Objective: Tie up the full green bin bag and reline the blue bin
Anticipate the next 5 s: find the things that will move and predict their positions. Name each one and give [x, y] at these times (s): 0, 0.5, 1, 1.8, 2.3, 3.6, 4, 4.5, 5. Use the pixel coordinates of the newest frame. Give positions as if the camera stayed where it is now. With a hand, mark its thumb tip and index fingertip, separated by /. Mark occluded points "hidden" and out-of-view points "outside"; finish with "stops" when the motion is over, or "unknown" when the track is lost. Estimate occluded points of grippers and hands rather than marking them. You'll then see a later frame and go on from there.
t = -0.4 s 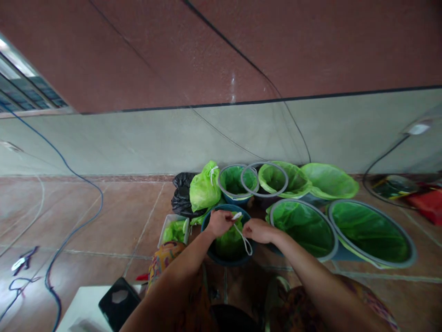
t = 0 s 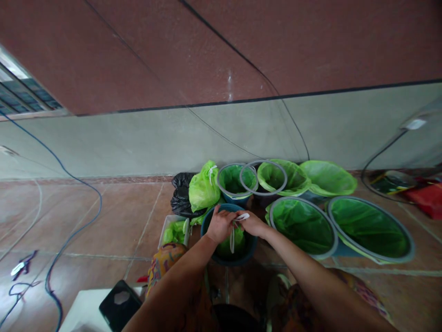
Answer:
left hand: [231, 222]/[236, 221] [230, 218]/[233, 220] [229, 217]/[229, 222] [238, 219]/[234, 218] [236, 214]/[235, 218] [230, 213]/[231, 218] [230, 217]/[230, 212] [231, 216]/[232, 218] [229, 216]/[234, 220]
right hand: [237, 221]/[233, 224] [238, 215]/[234, 218] [247, 208]/[242, 209] [235, 212]/[229, 213] [237, 218]/[236, 199] [236, 219]/[230, 220] [232, 221]/[231, 221] [232, 220]/[235, 219] [234, 222]/[233, 218]

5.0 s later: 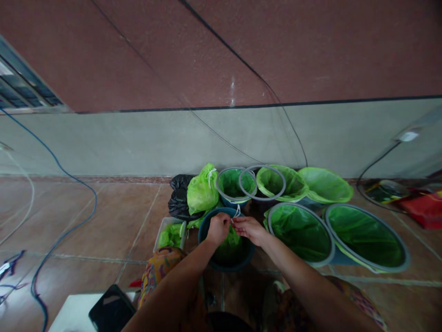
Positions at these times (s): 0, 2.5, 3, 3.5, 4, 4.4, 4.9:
full green bin bag with white drawstring: [229, 245] [225, 235] [189, 192] [180, 186] stops
left hand: [228, 221]/[232, 224] [219, 218]/[222, 216] [177, 171]/[180, 174] [189, 196]/[192, 189] [192, 197]/[194, 192] [186, 199]/[188, 189] [189, 240]/[189, 245]
right hand: [233, 227]/[232, 223] [230, 216]/[233, 206] [197, 196]/[194, 199] [196, 195]/[199, 187] [194, 196]/[193, 191] [225, 194]/[224, 190] [226, 226]/[222, 225]

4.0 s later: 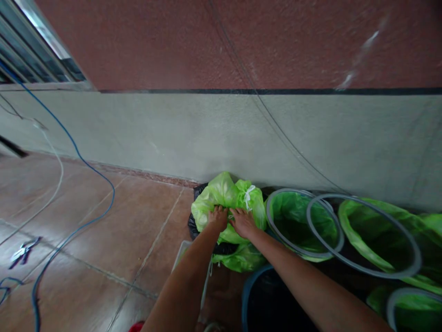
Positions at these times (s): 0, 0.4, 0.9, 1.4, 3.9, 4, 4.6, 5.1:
empty green bin liner: [199, 283] [199, 283] [199, 283] [195, 273] outside outside outside outside
left hand: [227, 220]/[228, 211] [222, 227]/[223, 209] [221, 300]/[221, 308] [195, 281]/[193, 274] outside outside outside [248, 287]/[247, 271]
right hand: [231, 221]/[229, 212] [293, 239]/[287, 229] [309, 322]/[294, 308] outside/[282, 326] unknown

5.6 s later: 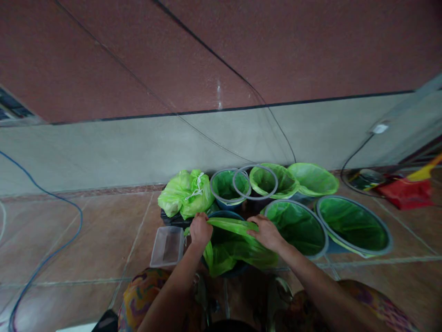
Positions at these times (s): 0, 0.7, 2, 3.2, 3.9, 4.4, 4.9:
empty green bin liner: [235, 243] [232, 246] [225, 242] [228, 251] stops
left hand: [203, 226]/[208, 222] [224, 232]/[223, 217] [200, 222]/[202, 223] [191, 224]/[194, 224] [209, 225]/[212, 222] [200, 230]/[199, 226] [220, 225]/[222, 225]
right hand: [249, 232]/[247, 223] [243, 220]/[241, 220] [249, 236]/[248, 238] unknown

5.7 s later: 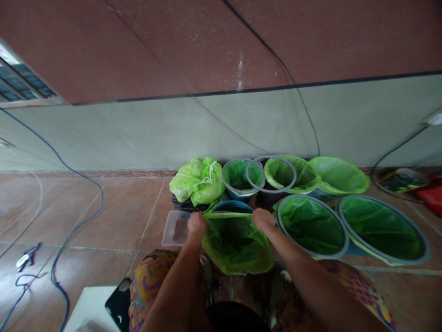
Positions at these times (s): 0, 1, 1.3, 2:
left hand: [201, 220]/[203, 217] [215, 211]/[217, 210] [214, 211]/[218, 210] [215, 206]/[215, 208]
right hand: [253, 217]/[253, 219] [243, 212]/[242, 207] [243, 214]/[241, 215] [246, 203]/[244, 206]

